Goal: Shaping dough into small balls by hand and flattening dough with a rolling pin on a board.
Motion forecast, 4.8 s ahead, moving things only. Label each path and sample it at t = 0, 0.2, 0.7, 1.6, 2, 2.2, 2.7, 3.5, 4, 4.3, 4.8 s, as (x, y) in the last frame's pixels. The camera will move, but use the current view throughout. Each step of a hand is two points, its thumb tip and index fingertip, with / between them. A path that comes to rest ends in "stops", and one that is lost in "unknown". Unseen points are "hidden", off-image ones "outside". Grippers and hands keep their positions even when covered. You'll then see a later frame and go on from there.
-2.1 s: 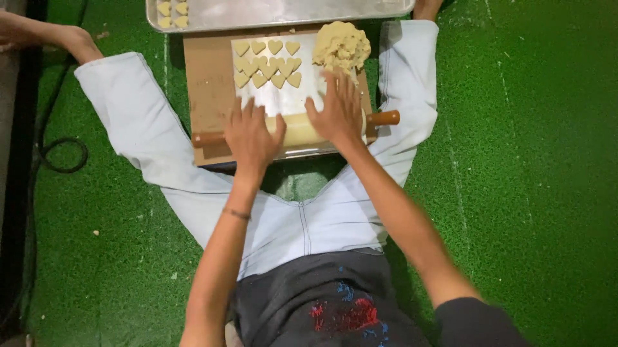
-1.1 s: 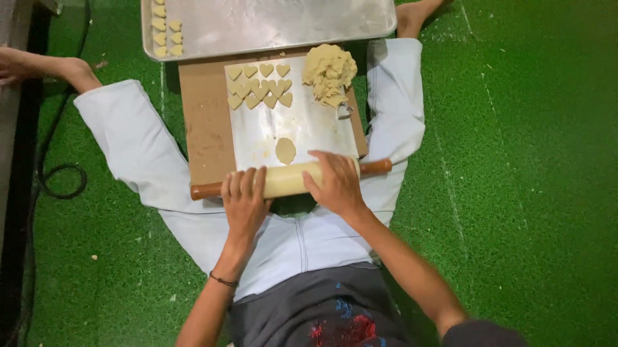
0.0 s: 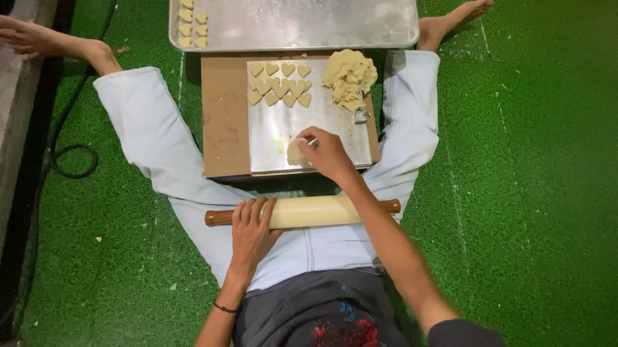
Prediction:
cream rolling pin with wooden handles: (303, 212) (304, 212) (308, 170) (298, 140) (296, 136) (298, 156) (295, 135) (306, 179) (303, 183) (301, 181) (292, 129)
metal heart-shaped cookie cutter: (360, 116) (360, 116) (360, 116) (360, 116) (360, 116) (360, 116) (362, 113) (363, 111) (303, 142) (303, 142) hidden
small piece of dough: (296, 150) (309, 150) (304, 145) (304, 145) (304, 145) (304, 145) (304, 145) (304, 145) (304, 145) (304, 145) hidden
left hand: (284, 223)/(275, 197) (287, 223)/(277, 197) (287, 190)/(277, 155) (274, 133)/(266, 119) (270, 122)/(261, 105) (277, 162)/(268, 137) (270, 121)/(264, 110) (286, 186)/(278, 165) (287, 195)/(276, 168) (286, 195)/(275, 168) (285, 143)/(265, 113)
right hand: (300, 145)/(299, 139) (312, 151)/(318, 135) (324, 140)/(330, 133) (315, 113)/(322, 105) (314, 104)/(322, 92) (315, 142)/(324, 123) (315, 105)/(323, 92) (354, 116)/(364, 103) (305, 155)/(306, 131) (319, 157)/(324, 140) (336, 108)/(336, 112)

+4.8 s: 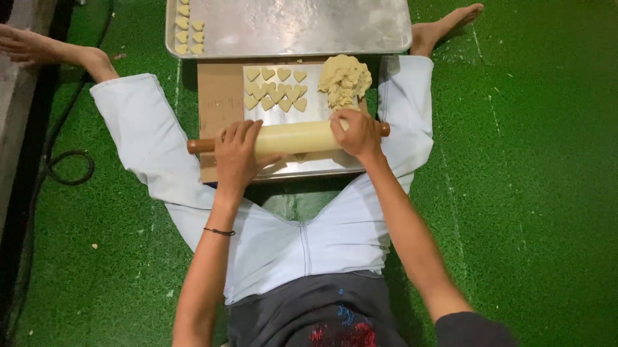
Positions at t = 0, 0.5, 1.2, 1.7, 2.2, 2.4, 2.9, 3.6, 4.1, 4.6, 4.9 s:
cream rolling pin with wooden handles: (289, 138) (290, 145) (291, 148) (289, 146) (289, 145) (287, 145) (288, 151) (303, 229) stops
metal heart-shaped cookie cutter: hidden hidden hidden hidden hidden hidden hidden (302, 152) (330, 151) (296, 180) (290, 185)
small piece of dough: hidden hidden hidden hidden hidden hidden hidden (301, 153) (327, 151) (293, 181) (287, 183)
left hand: (282, 152)/(262, 123) (281, 151)/(259, 131) (257, 139)/(247, 142) (256, 138)/(246, 140) (258, 135)/(248, 138) (255, 136)/(245, 139) (261, 141)/(249, 141) (261, 223)/(260, 219) (261, 223)/(259, 219) (288, 177)/(278, 166) (297, 185)/(294, 172)
right hand: (332, 117)/(333, 121) (331, 139)/(331, 127) (327, 135)/(327, 129) (328, 133)/(328, 128) (331, 134)/(328, 127) (328, 133)/(326, 127) (333, 140)/(329, 134) (300, 166)/(310, 143) (321, 158)/(330, 142) (293, 191)/(295, 171) (293, 197)/(289, 174)

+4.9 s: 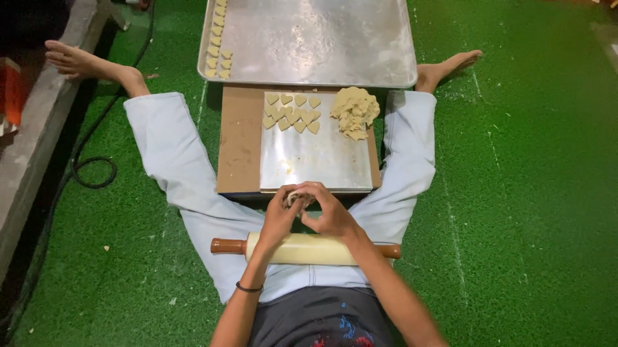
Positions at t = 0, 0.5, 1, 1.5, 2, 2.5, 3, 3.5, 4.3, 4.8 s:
metal heart-shaped cookie cutter: (297, 200) (292, 197) (290, 198) (309, 196) (297, 197) (297, 205) (295, 209) (314, 188) (306, 198) (299, 195)
small piece of dough: (295, 197) (292, 193) (290, 195) (305, 195) (292, 196) (294, 204) (291, 208) (310, 186) (306, 194) (350, 180)
heart-shaped dough cutout: hidden hidden hidden (291, 192) (286, 142) (282, 103) (274, 91) (274, 100) stops
left hand: (304, 200)/(301, 188) (294, 197)/(295, 189) (295, 201)/(291, 184) (290, 197)/(292, 184) (260, 100)/(263, 89) (278, 98)/(284, 95) (275, 88)/(278, 81) (306, 195)/(308, 188) (313, 199)/(311, 181) (294, 192)/(306, 180)
right hand: (299, 211)/(297, 189) (300, 203)/(300, 186) (298, 203)/(299, 192) (314, 192)/(311, 185) (301, 194)/(295, 184) (301, 199)/(295, 195) (298, 205)/(293, 200) (319, 186)/(317, 181) (319, 199)/(315, 197) (362, 173)/(353, 171)

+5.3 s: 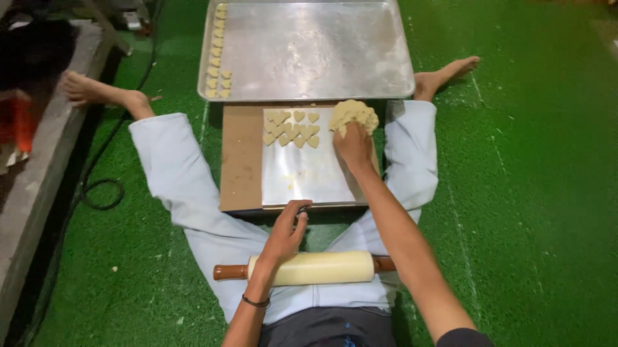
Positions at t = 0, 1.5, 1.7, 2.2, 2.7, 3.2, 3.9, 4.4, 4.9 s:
metal heart-shaped cookie cutter: (301, 212) (298, 206) (296, 213) (291, 210) (292, 212) (309, 228) (285, 214) (269, 215) (269, 216)
small piece of dough: hidden (303, 197) (293, 199) (297, 198) (302, 200) (318, 195) (302, 207) (293, 207) (298, 210)
left hand: (303, 214)/(313, 203) (293, 209)/(301, 200) (303, 210)/(302, 207) (297, 205)/(297, 204) (299, 209)/(300, 206) (325, 233)/(321, 227) (294, 213)/(297, 213) (283, 216)/(285, 211) (286, 212)/(292, 215)
right hand: (338, 133)/(346, 133) (307, 192)/(303, 195) (302, 199)/(296, 200) (304, 199)/(300, 200) (302, 205)/(298, 193) (320, 193)/(319, 182) (298, 213)/(299, 205) (296, 218)/(294, 203) (302, 217)/(299, 208)

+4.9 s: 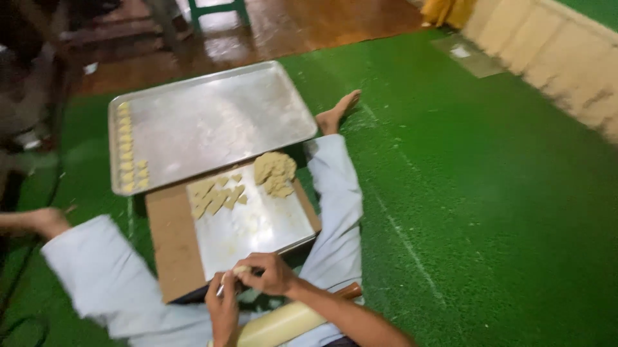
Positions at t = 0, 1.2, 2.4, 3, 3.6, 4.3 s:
metal heart-shaped cookie cutter: (221, 288) (208, 232) (183, 243) stops
left hand: (230, 277)/(237, 279) (218, 225)/(200, 215) unknown
right hand: (244, 277)/(238, 269) (251, 268)/(240, 265) (307, 187)/(308, 189) (309, 195)/(308, 198) (301, 202)/(305, 205) (305, 198)/(305, 200)

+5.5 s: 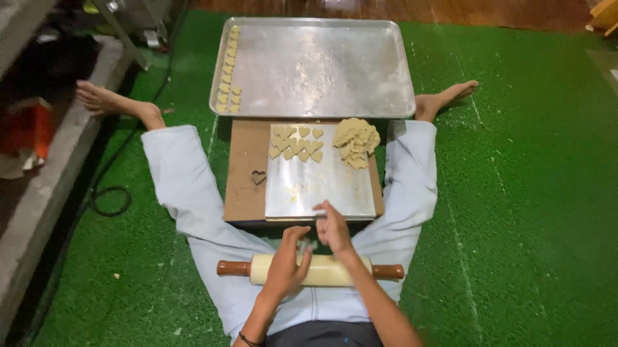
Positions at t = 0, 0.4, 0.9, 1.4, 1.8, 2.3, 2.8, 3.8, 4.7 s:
left hand: (309, 252)/(309, 229) (308, 247)/(318, 230) (303, 241)/(305, 227) (300, 239)/(301, 232) (300, 240)/(307, 231) (302, 239)/(308, 223) stops
right hand: (328, 202)/(313, 209) (326, 221)/(302, 220) (310, 235)/(302, 226) (307, 239)/(300, 234) (310, 240)/(304, 234) (308, 237)/(307, 234) (308, 239)/(305, 233) (306, 239)/(305, 230) (303, 243)/(303, 238)

